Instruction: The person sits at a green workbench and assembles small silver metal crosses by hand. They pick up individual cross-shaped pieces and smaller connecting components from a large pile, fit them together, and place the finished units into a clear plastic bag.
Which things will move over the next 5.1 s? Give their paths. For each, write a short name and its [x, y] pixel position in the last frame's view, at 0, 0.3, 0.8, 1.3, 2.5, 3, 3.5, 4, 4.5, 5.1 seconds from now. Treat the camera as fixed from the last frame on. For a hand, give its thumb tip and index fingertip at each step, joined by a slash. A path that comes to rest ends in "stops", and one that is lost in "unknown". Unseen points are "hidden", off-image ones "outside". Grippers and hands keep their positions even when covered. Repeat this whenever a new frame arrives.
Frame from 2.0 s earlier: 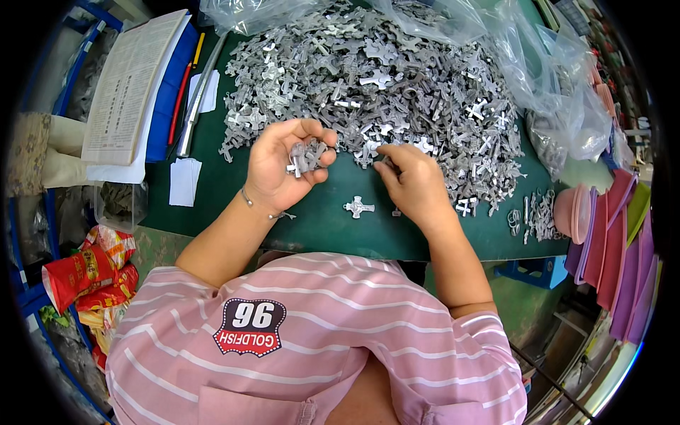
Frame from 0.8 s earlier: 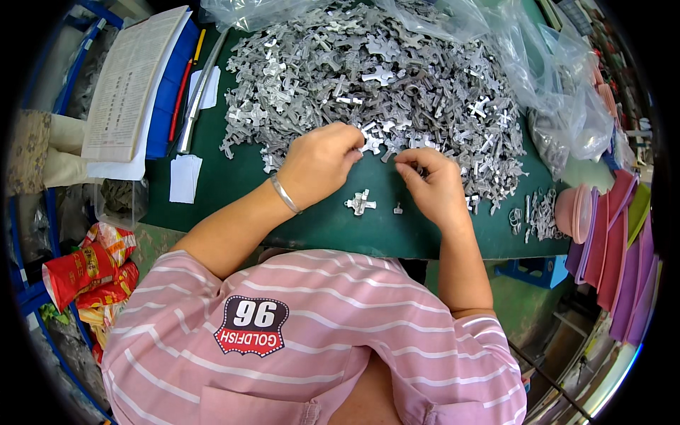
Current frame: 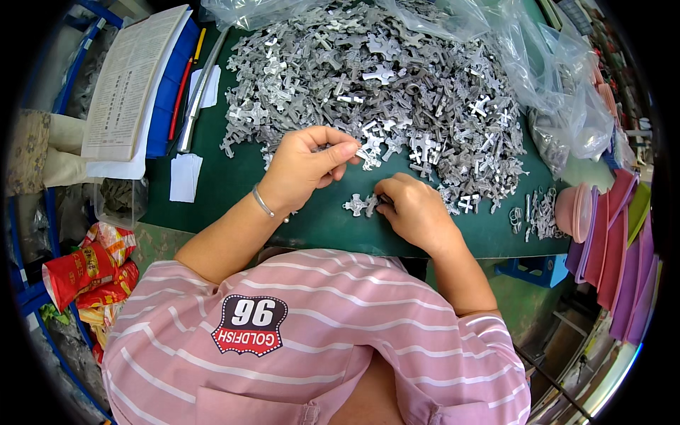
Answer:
small silver cross: [371, 203] [369, 202] [381, 166] hidden hidden hidden hidden hidden hidden hidden
flared silver cross: hidden hidden hidden hidden hidden [358, 180] [353, 191] [348, 202] [344, 193] hidden
silver cross pendant: hidden hidden hidden hidden [348, 106] [386, 168] [373, 179] [357, 177] hidden hidden
left hand: [351, 146]/[356, 147] [347, 148]/[350, 148] [350, 155]/[346, 157] [407, 186]/[412, 178] [328, 120]/[335, 105] [343, 171]/[353, 166] [358, 184]/[363, 167] [326, 175]/[327, 169] [337, 187]/[339, 178] [257, 145]/[270, 157]
right hand: [382, 204]/[383, 196] [382, 201]/[382, 196] [390, 173]/[391, 165] [420, 148]/[389, 141] [355, 120]/[356, 104] [400, 157]/[392, 152] [388, 171]/[381, 165] [373, 178]/[373, 174] [351, 149]/[351, 134] [361, 162]/[363, 158]

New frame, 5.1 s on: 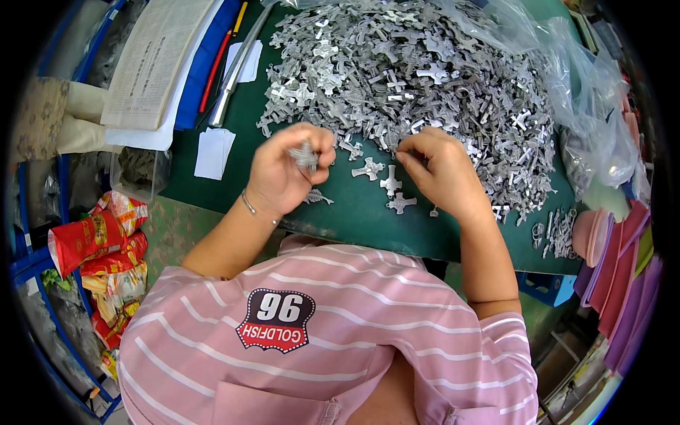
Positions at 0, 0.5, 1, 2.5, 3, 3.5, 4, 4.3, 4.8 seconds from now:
handful of silver crosses: [304, 156] hidden hidden hidden [285, 142] [294, 171] [283, 155] [255, 155] [283, 151]
left hand: [301, 128]/[314, 142] [353, 161]/[354, 148] [346, 181]/[348, 170] [317, 156]/[319, 132] [306, 139]/[302, 126] [308, 134]/[314, 142] [269, 124]/[284, 138] [255, 123]/[263, 126] [330, 160]/[331, 141]
right hand: [404, 158]/[406, 154] [382, 159]/[386, 157] [379, 155]/[383, 138] [377, 133]/[377, 129] [352, 130]/[353, 126] [380, 132]/[371, 134] [380, 133]/[375, 139] [337, 158]/[344, 149] [366, 145]/[352, 135]

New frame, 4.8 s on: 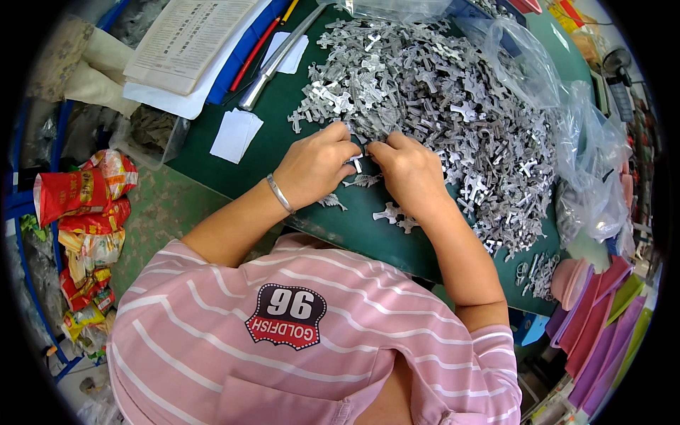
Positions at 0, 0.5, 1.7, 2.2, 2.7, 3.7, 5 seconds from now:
handful of silver crosses: [313, 150] [335, 153] [339, 173] [323, 165] [312, 153] [423, 188] hidden
handful of silver crosses: [419, 188] [421, 190] hidden [377, 139] [413, 161] hidden hidden
left hand: [351, 169]/[357, 151] [358, 159]/[355, 149] [342, 183]/[342, 170] [343, 173]/[341, 158] [338, 160]/[335, 154] [438, 191]/[446, 180] [398, 175]/[402, 173]
right hand: [388, 162]/[376, 150] [411, 163]/[408, 160] [396, 165]/[398, 164] [373, 144]/[377, 126] [383, 160]/[386, 149] [442, 154]/[419, 143] [475, 167]/[481, 165]

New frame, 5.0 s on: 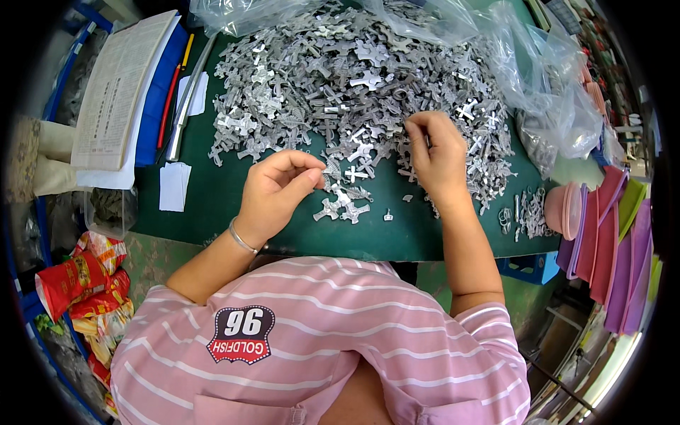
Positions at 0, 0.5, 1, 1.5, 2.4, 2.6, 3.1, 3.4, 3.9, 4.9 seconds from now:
flared silver cross: hidden [406, 134] [340, 194] [340, 191] [336, 206] [332, 206] hidden hidden hidden hidden
handful of silver crosses: hidden hidden hidden hidden hidden hidden hidden hidden [388, 163] [377, 153]
left hand: [316, 172]/[321, 168] [330, 174]/[346, 174] [319, 152]/[359, 166] [319, 154]/[356, 165] [334, 185]/[351, 168] [331, 184]/[346, 168] [335, 153]/[337, 145] [346, 148]/[346, 138] [340, 158]/[345, 150] [322, 180]/[320, 167]
right hand: [404, 132]/[409, 128] [425, 127]/[423, 127] [377, 140]/[379, 126] [389, 153]/[386, 153] [379, 140]/[391, 129] [391, 132]/[398, 132] [421, 146]/[412, 142] [389, 157]/[388, 142] [402, 149]/[402, 158] [387, 148]/[383, 151]

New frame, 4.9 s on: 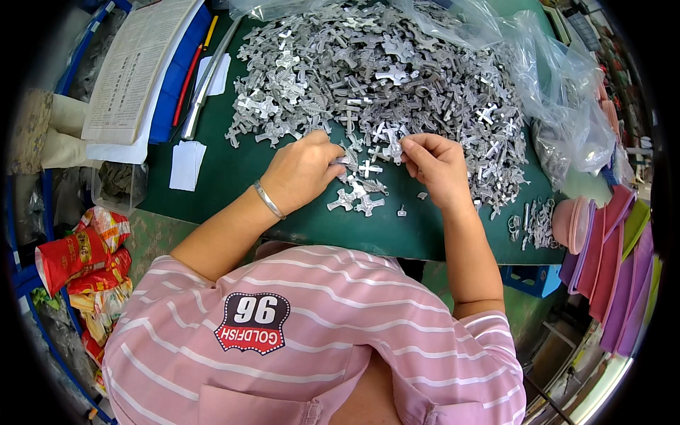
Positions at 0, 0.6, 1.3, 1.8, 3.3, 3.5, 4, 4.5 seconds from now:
handful of silver crosses: hidden [307, 174] [313, 160] [341, 195] hidden hidden [242, 160] [232, 153]
handful of silver crosses: [395, 148] [406, 170] [419, 201] hidden [323, 159] [338, 152] [319, 151] hidden
left hand: [338, 170]/[337, 157] [330, 143]/[335, 149] [337, 170]/[331, 172] [346, 202]/[349, 189] [277, 144]/[270, 133] [281, 145]/[275, 130] [246, 131]/[250, 132] [214, 133]/[228, 131]
right hand: [405, 144]/[401, 146] [402, 183]/[395, 180] [405, 200]/[404, 186] [374, 193]/[379, 190] [321, 140]/[309, 140] [350, 134]/[328, 133] [311, 121]/[307, 120] [272, 121]/[273, 105]

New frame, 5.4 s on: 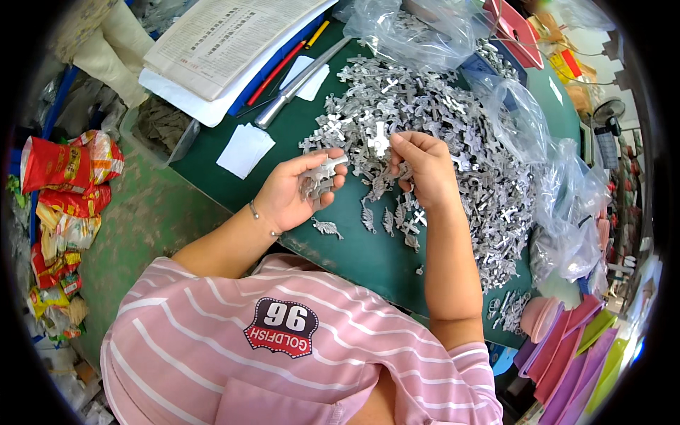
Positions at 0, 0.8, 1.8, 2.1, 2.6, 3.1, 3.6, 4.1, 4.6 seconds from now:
handful of silver crosses: [319, 178] [403, 66] hidden hidden hidden hidden hidden hidden hidden
left hand: [317, 152]/[340, 152] [394, 41]/[414, 39] [342, 182]/[354, 145] [377, 230]/[398, 225] [388, 211]/[400, 195] [404, 239]/[409, 228] [411, 235]/[413, 233] [416, 226]/[415, 229] [416, 231]/[416, 225]
right hand: [394, 136]/[390, 143] [440, 235]/[433, 233] [370, 206]/[379, 172] [422, 234]/[425, 222] [419, 249]/[425, 243] [429, 255]/[433, 251] [444, 258]/[444, 247] [437, 260]/[434, 255] [427, 262]/[433, 256]

